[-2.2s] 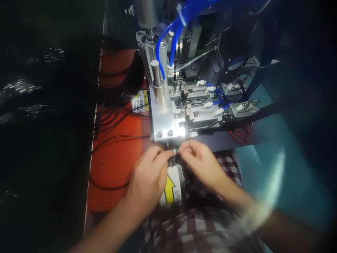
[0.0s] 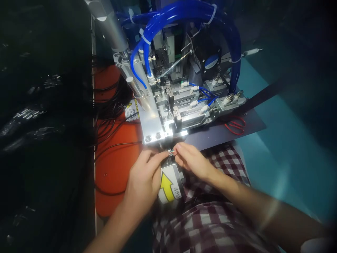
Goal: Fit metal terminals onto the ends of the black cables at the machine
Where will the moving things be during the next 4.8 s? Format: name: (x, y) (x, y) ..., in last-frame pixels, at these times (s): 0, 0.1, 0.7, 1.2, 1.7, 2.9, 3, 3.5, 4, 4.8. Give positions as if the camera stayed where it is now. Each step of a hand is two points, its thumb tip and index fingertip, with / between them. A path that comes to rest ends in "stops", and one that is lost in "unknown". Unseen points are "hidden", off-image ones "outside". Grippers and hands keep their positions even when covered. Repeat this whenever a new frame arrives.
black cable with stripped wire ends: (103, 192) (103, 193) (102, 190) (104, 192) (104, 192) (94, 203) (94, 203) (97, 191) (98, 203) (97, 196)
left hand: (159, 161)/(168, 155) (158, 161)/(167, 156) (156, 162)/(166, 156) (155, 163)/(164, 156) (156, 162)/(165, 155) (145, 170)/(152, 161) (137, 179)/(144, 170) (128, 174)/(139, 168) (154, 164)/(166, 157) (113, 190)/(120, 183)
right hand: (175, 144)/(176, 157) (173, 146)/(178, 158) (173, 148)/(176, 156) (177, 143)/(176, 155) (176, 143)/(177, 154) (170, 149)/(176, 156) (170, 150)/(176, 156) (170, 151)/(177, 156) (171, 151)/(177, 156) (186, 150)/(185, 159)

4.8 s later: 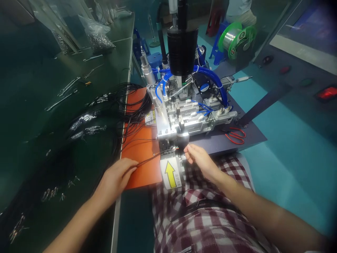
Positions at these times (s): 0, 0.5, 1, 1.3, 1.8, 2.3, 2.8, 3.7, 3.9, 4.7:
black cable with stripped wire ends: (124, 169) (125, 164) (126, 163) (127, 164) (125, 160) (127, 161) (128, 162) hidden hidden hidden
left hand: (134, 168)/(138, 166) (129, 165)/(138, 160) (129, 164)/(137, 159) (130, 163)/(137, 158) (131, 159)/(137, 156) (130, 167)/(141, 156) (133, 166)/(142, 157) (118, 215)/(123, 212) (91, 222)/(95, 230) (110, 183)/(111, 173)
right hand: (186, 144)/(186, 153) (186, 159)/(178, 155) (177, 159)/(168, 153) (178, 159)/(169, 152) (178, 158)/(169, 151) (189, 162)/(182, 153) (206, 201)/(201, 198) unknown

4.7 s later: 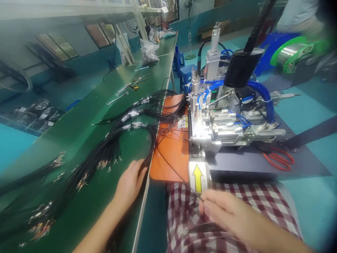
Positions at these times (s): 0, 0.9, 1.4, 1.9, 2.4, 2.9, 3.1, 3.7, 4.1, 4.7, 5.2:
black cable with stripped wire ends: (167, 163) (165, 150) (166, 149) (167, 147) (168, 147) (166, 149) stops
left hand: (146, 168)/(146, 160) (209, 158)/(209, 159) (207, 156)/(206, 159) (206, 156)/(207, 160) (204, 156)/(205, 159) (204, 157)/(203, 162) (204, 157)/(204, 161) (206, 159)/(205, 165) (206, 159)/(204, 164) (209, 167)/(209, 169) (206, 160)/(203, 165)
right hand: (199, 202)/(203, 218) (213, 155)/(216, 162) (211, 156)/(213, 159) (211, 155)/(210, 160) (206, 156)/(210, 162) (204, 162)/(205, 168) (205, 161)/(205, 165) (208, 161)/(210, 163) (207, 161)/(209, 164) (213, 162)/(214, 166) (207, 160)/(210, 165)

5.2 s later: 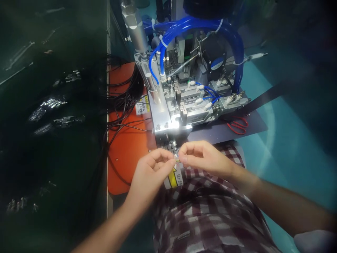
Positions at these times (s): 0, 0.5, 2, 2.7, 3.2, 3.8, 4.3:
left hand: (176, 158)/(174, 164) (179, 165)/(176, 170) (173, 156)/(171, 162) (173, 156)/(172, 162) (175, 159)/(174, 166) (173, 158)/(173, 162) (177, 158)/(175, 164)
right hand: (178, 161)/(182, 164) (178, 160)/(182, 164) (180, 155)/(179, 155) (177, 152)/(180, 158) (176, 155)/(180, 161) (177, 158)/(179, 157) (177, 154)/(179, 160)

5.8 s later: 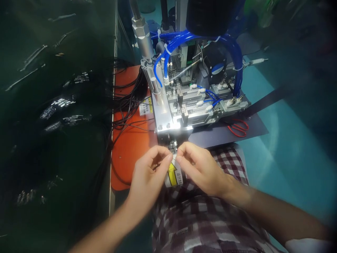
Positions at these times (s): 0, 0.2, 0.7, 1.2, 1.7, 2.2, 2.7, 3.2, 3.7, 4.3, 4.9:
black cable with stripped wire ends: (114, 171) (115, 169) (114, 161) (114, 161) (115, 163) (114, 164) (115, 167) (114, 168) (115, 166) (117, 168) (119, 165)
left hand: (174, 157)/(173, 161) (175, 159)/(174, 165) (167, 146)/(164, 156) (169, 148)/(165, 157) (173, 153)/(171, 161) (172, 151)/(170, 159) (172, 151)/(169, 162) (173, 153)/(171, 163) (176, 156)/(174, 160) (167, 151)/(175, 146) (166, 149)/(174, 143)
right hand: (179, 156)/(181, 163) (180, 158)/(183, 165) (174, 151)/(175, 155) (175, 152)/(176, 156) (176, 151)/(177, 156) (175, 156)/(175, 157) (174, 151)/(177, 158) (172, 153)/(178, 160) (176, 152)/(182, 160) (177, 139)/(182, 147) (178, 139)/(181, 146)

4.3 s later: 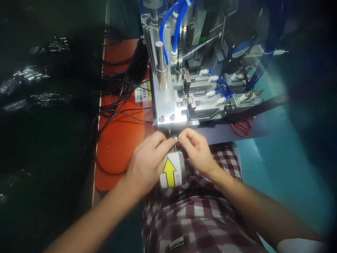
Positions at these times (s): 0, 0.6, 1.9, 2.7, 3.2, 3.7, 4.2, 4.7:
black cable with stripped wire ends: (100, 167) (103, 163) (101, 163) (102, 163) (103, 163) (106, 161) stops

